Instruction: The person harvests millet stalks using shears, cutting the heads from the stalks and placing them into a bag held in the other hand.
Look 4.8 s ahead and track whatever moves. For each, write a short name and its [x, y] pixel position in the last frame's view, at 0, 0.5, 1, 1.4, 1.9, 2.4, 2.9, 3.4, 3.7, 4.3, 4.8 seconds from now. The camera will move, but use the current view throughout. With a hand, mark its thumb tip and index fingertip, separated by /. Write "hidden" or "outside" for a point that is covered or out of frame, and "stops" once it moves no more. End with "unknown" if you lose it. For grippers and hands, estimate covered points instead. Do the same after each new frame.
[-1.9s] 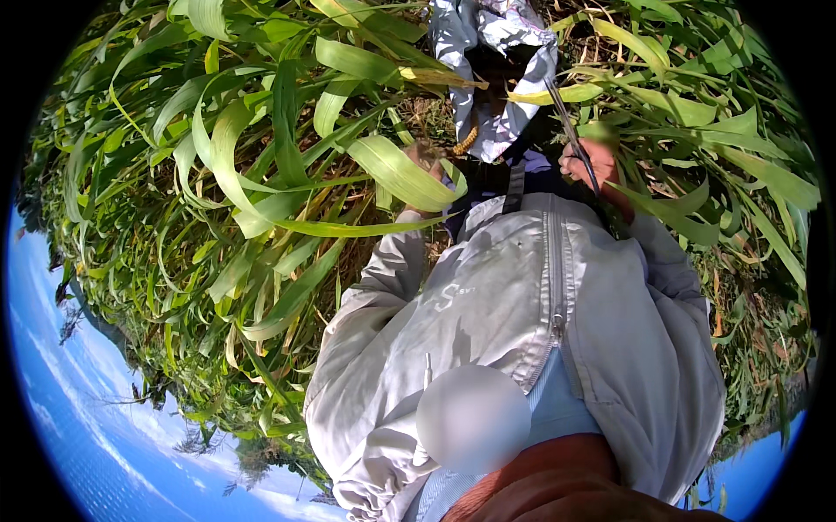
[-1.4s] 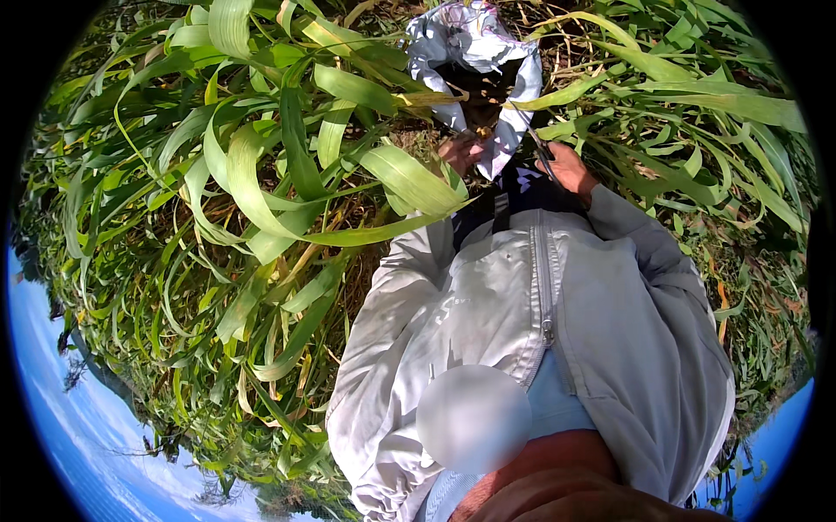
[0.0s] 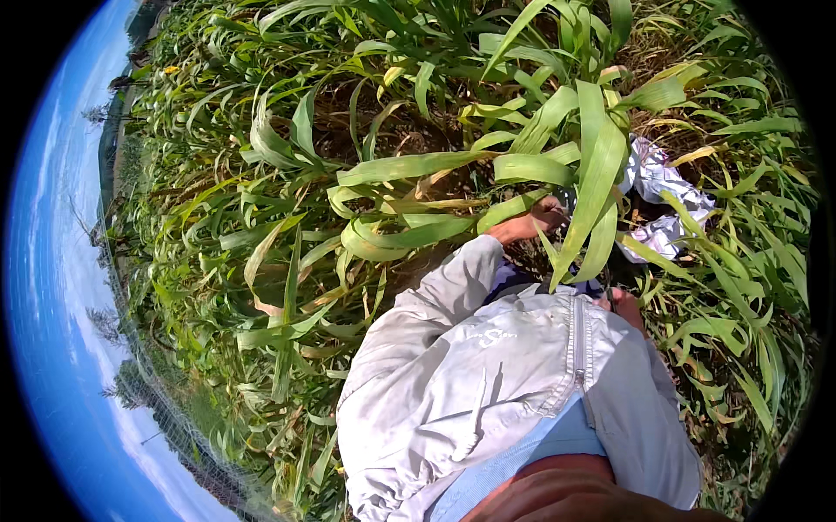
black-handled shears: [610, 298] [477, 226] [334, 151] [278, 145] [272, 147] [252, 104] [303, 113] [268, 112] [241, 143] [221, 161] [217, 153]
bunch of millet heads: hidden hidden hidden hidden hidden hidden hidden hidden [197, 200] [233, 183] [197, 254]
left hand: [563, 210]/[561, 216] [330, 182]/[321, 174] [290, 213]/[287, 210] [268, 202]/[265, 199] [233, 229]/[227, 223] [255, 156]/[263, 141] [358, 199]/[371, 201] [270, 173]/[275, 175] [187, 212]/[192, 232] [215, 191]/[226, 187] [174, 306]/[183, 297]
right hand: [600, 303]/[603, 303] [475, 237]/[482, 235] [332, 167]/[343, 163] [275, 158]/[286, 154] [280, 154]/[290, 147] [262, 113]/[273, 102] [310, 99]/[300, 98] [270, 119]/[279, 111] [244, 145]/[259, 137] [228, 156]/[210, 162] [226, 150]/[231, 142]

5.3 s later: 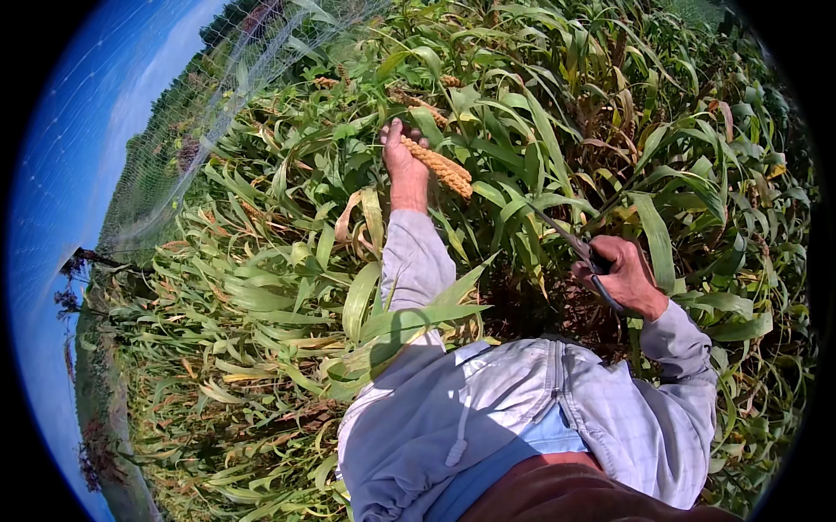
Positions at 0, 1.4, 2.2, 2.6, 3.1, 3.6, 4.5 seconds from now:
black-handled shears: [584, 252] [521, 295] [729, 272] [718, 269] [697, 258] [675, 274] [738, 326]
bunch of millet heads: [435, 162] [461, 333] [686, 265] [692, 208] [634, 232] [582, 269] [722, 264]
left hand: [394, 121]/[389, 121] [481, 302]/[485, 308] [736, 232]/[737, 214] [722, 173]/[719, 173] [675, 226]/[675, 216] [629, 258]/[630, 250] [756, 272]/[765, 262]
right hand: [576, 271]/[599, 264] [527, 312]/[544, 293] [719, 274]/[715, 285] [710, 275]/[708, 285] [696, 276]/[706, 270] [675, 292]/[692, 283] [723, 323]/[718, 322]

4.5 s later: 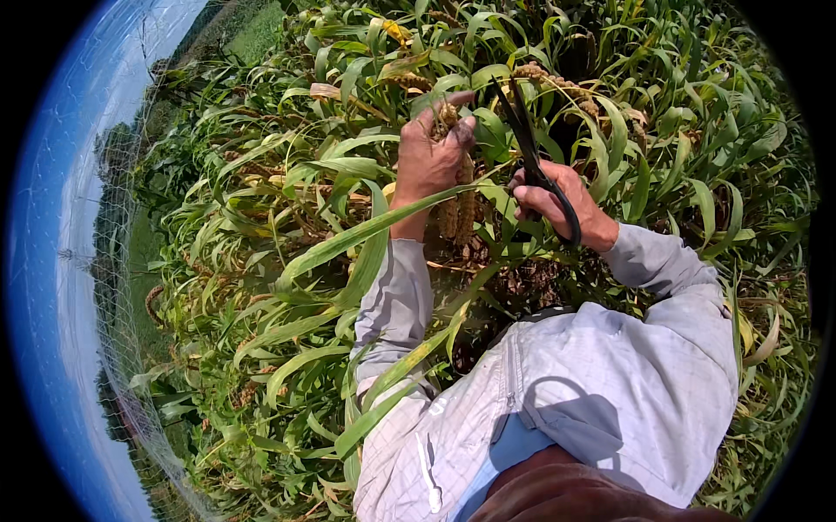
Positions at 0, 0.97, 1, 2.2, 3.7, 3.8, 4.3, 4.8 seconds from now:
black-handled shears: [532, 163] [535, 155] [540, 152] [513, 170] [473, 150] [459, 154] [521, 181] [622, 246]
bunch of millet heads: [453, 176] [451, 130] [450, 138] [363, 70] [361, 99] [359, 113] [361, 46] [498, 69]
left hand: [473, 125]/[469, 102] [500, 75]/[488, 59] [496, 78]/[484, 62] [395, 16]/[387, 10] [388, 88]/[381, 76] [378, 103]/[371, 93] [383, 16]/[378, 14] [533, 57]/[519, 52]
right hand: [519, 192]/[519, 192] [525, 175]/[527, 187] [525, 170]/[527, 187] [498, 174]/[510, 168] [476, 169]/[493, 155] [463, 172]/[482, 158] [514, 213]/[518, 222] [615, 264]/[620, 260]

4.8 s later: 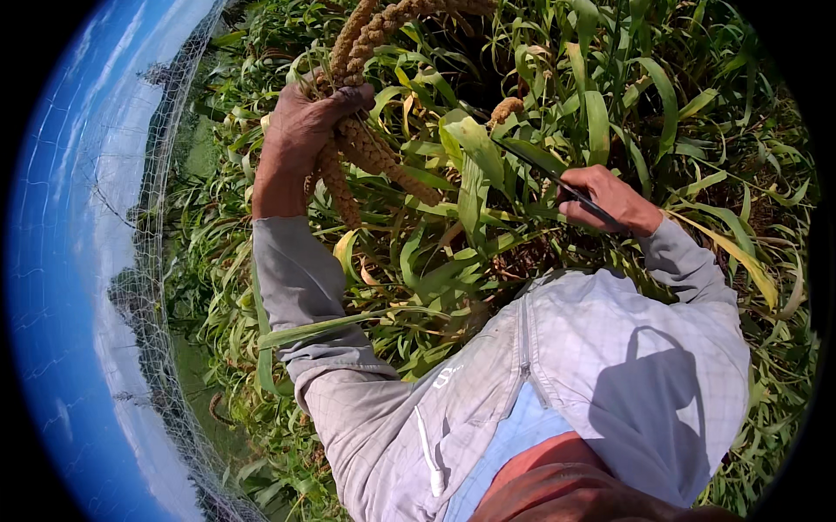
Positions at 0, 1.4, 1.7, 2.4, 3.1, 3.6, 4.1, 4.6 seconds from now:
black-handled shears: [568, 188] [460, 212] [482, 193] [494, 152] [611, 151] [554, 138] [540, 162] [535, 148]
bunch of millet heads: [350, 117] [391, 146] [374, 125] [393, 76] [342, 92] [401, 96] [414, 111] [325, 152]
left hand: [366, 91]/[361, 89] [396, 165]/[396, 163] [387, 121]/[388, 117] [410, 79]/[410, 60] [327, 70]/[335, 55] [406, 76]/[421, 75] [408, 142]/[421, 102] [301, 149]/[307, 115]
right hand: [568, 209]/[574, 201] [465, 225]/[485, 213] [474, 217]/[502, 228] [495, 174]/[509, 159] [596, 161]/[604, 175] [540, 146]/[564, 149] [538, 186]/[557, 187] [532, 157]/[547, 158]

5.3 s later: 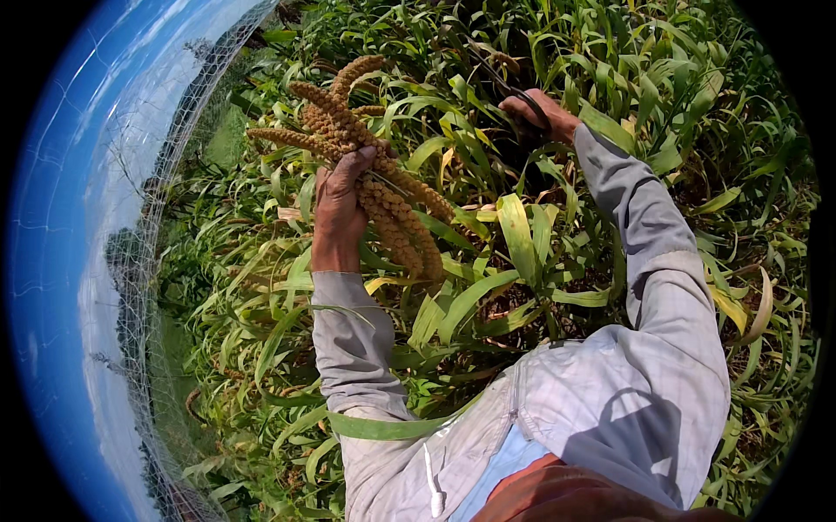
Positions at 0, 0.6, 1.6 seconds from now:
black-handled shears: [515, 94] [504, 217] [445, 171]
bunch of millet heads: [363, 163] [440, 198] [288, 271]
left hand: [361, 150]/[373, 139] [433, 221]/[429, 203] [271, 265]/[269, 243]
right hand: [505, 100]/[517, 113] [507, 205]/[510, 186] [452, 198]/[468, 204]

